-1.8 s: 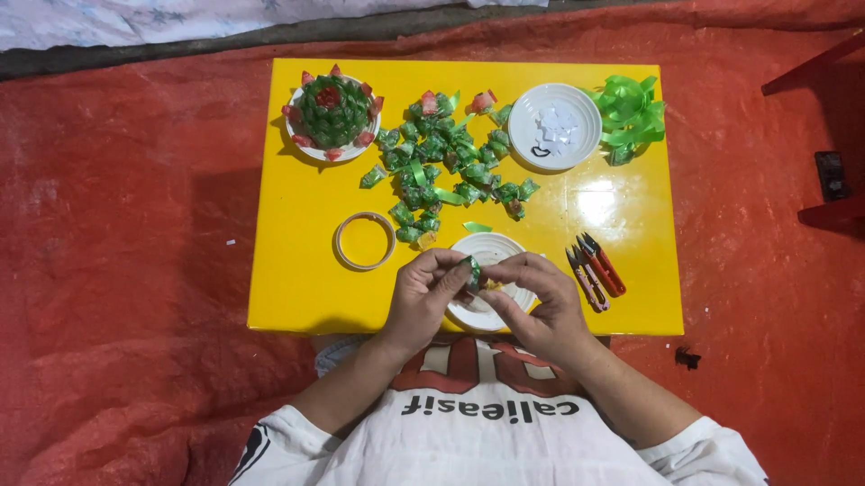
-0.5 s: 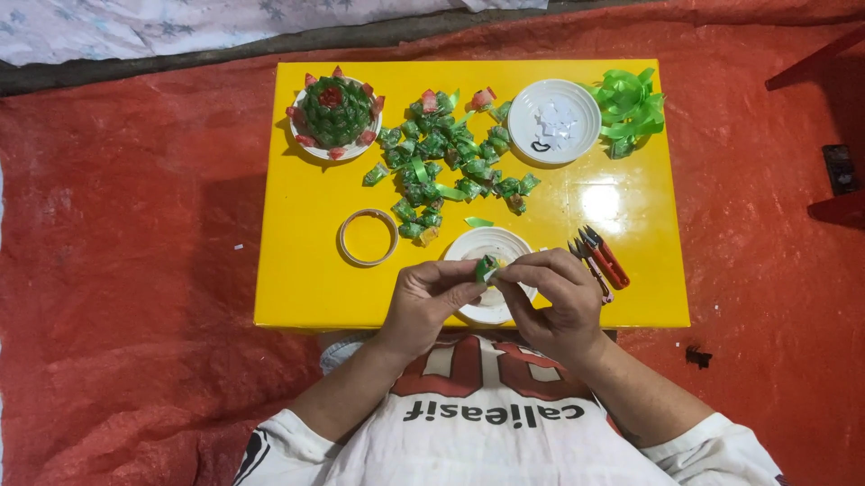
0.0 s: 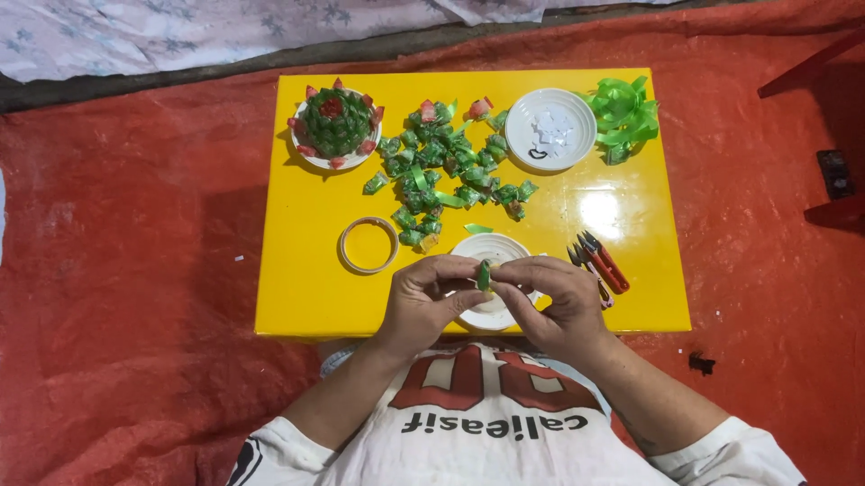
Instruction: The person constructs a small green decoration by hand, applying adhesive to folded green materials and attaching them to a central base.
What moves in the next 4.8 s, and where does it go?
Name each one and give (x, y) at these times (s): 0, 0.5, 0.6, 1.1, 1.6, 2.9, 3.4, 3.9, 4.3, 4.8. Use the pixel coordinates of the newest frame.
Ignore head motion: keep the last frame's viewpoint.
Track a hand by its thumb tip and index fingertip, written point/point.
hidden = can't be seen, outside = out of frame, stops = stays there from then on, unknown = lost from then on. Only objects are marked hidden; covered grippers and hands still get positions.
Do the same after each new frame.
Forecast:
folded green leaf piece: (484, 275) (487, 278) (488, 279) (485, 273) (491, 277) (462, 299) (477, 316) (482, 318) (495, 311) (497, 307)
left hand: (483, 296)/(481, 270) (485, 300)/(483, 277) (486, 301)/(484, 278) (482, 296)/(479, 269) (490, 299)/(485, 274) (471, 311)/(454, 284) (471, 326)/(472, 303) (473, 327)/(478, 308) (481, 324)/(479, 301) (484, 305)/(490, 266)
right hand: (504, 288)/(489, 273) (511, 292)/(494, 278) (511, 291)/(495, 279) (509, 291)/(493, 278) (512, 289)/(497, 278) (504, 307)/(504, 289) (487, 325)/(485, 313) (488, 321)/(489, 309) (505, 305)/(506, 309) (506, 303)/(508, 303)

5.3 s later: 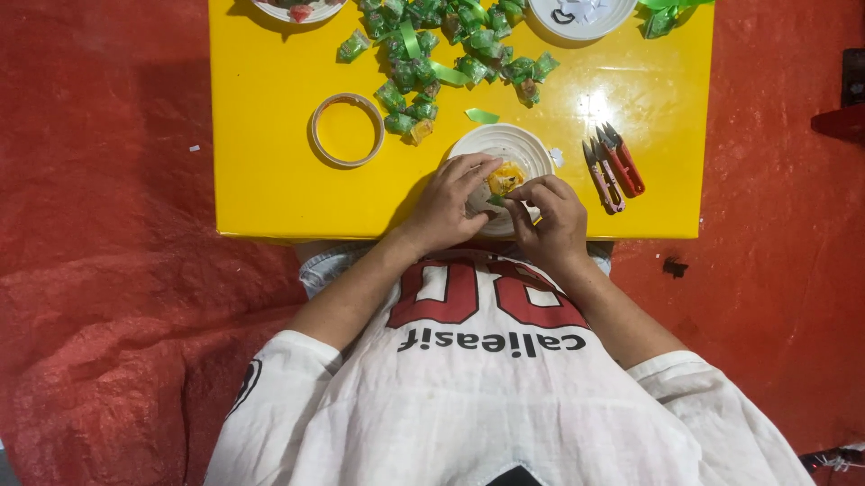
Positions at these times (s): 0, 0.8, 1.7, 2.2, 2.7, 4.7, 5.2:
folded green leaf piece: (497, 201) (497, 200) (500, 198) (498, 197) (512, 217) stops
left hand: (487, 214)/(504, 160) (484, 207)/(506, 162) (492, 205)/(505, 166) (491, 206)/(505, 167) (492, 210)/(502, 147) outside unknown
right hand: (510, 198)/(511, 198) (507, 197)/(509, 196) (512, 203)/(517, 195) (513, 200)/(514, 192) (521, 201)/(529, 181) unknown

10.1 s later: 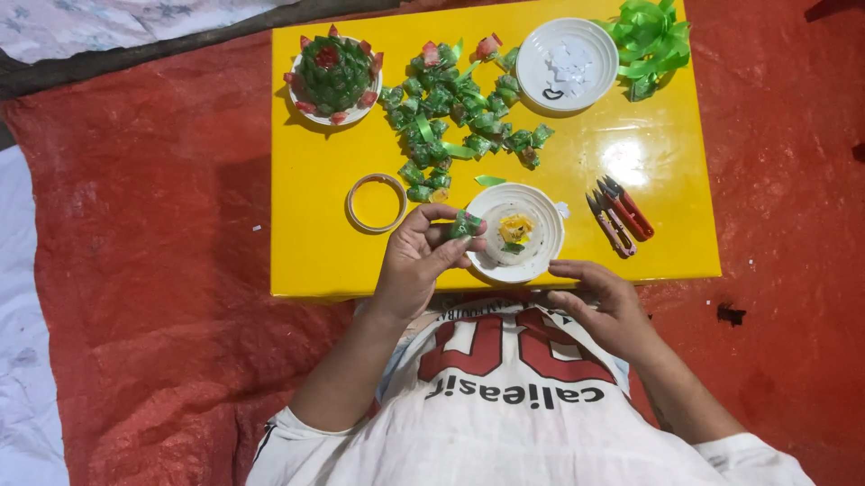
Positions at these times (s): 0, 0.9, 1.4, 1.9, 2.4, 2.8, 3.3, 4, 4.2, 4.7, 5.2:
folded green leaf piece: (465, 225) (501, 263) (497, 269) (508, 278) (510, 287) (506, 271) (499, 273) (395, 252) (399, 256) (400, 244) (409, 227)
left hand: (461, 242)/(463, 213) (497, 282)/(501, 247) (493, 276)/(502, 259) (495, 285)/(501, 268) (500, 294)/(503, 282) (500, 283)/(504, 270) (491, 283)/(492, 272) (394, 246)/(392, 246) (397, 249)/(395, 249) (405, 245)/(400, 245) (421, 221)/(417, 219)
right hand: (554, 298)/(545, 273) (510, 283)/(506, 253) (524, 270)/(512, 264) (529, 272)/(516, 273) (528, 283)/(517, 284) (522, 269)/(514, 276) (511, 271)/(509, 274) (568, 99)/(567, 91) (563, 125)/(562, 117) (603, 187)/(605, 184) (612, 207)/(609, 198)

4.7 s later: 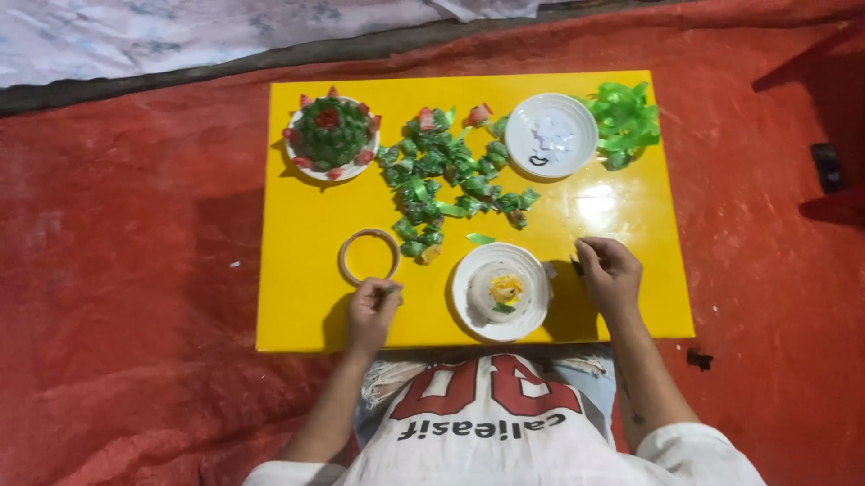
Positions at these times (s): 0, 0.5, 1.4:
folded green leaf piece: (393, 293) (403, 275) (433, 294)
thin roll of tape: (369, 258) (366, 253) (432, 255)
left hand: (397, 292)/(392, 292) (413, 270)/(409, 268) (430, 292)/(424, 292)
right hand: (579, 244)/(580, 241) (588, 263)/(584, 254) (476, 294)/(467, 264)

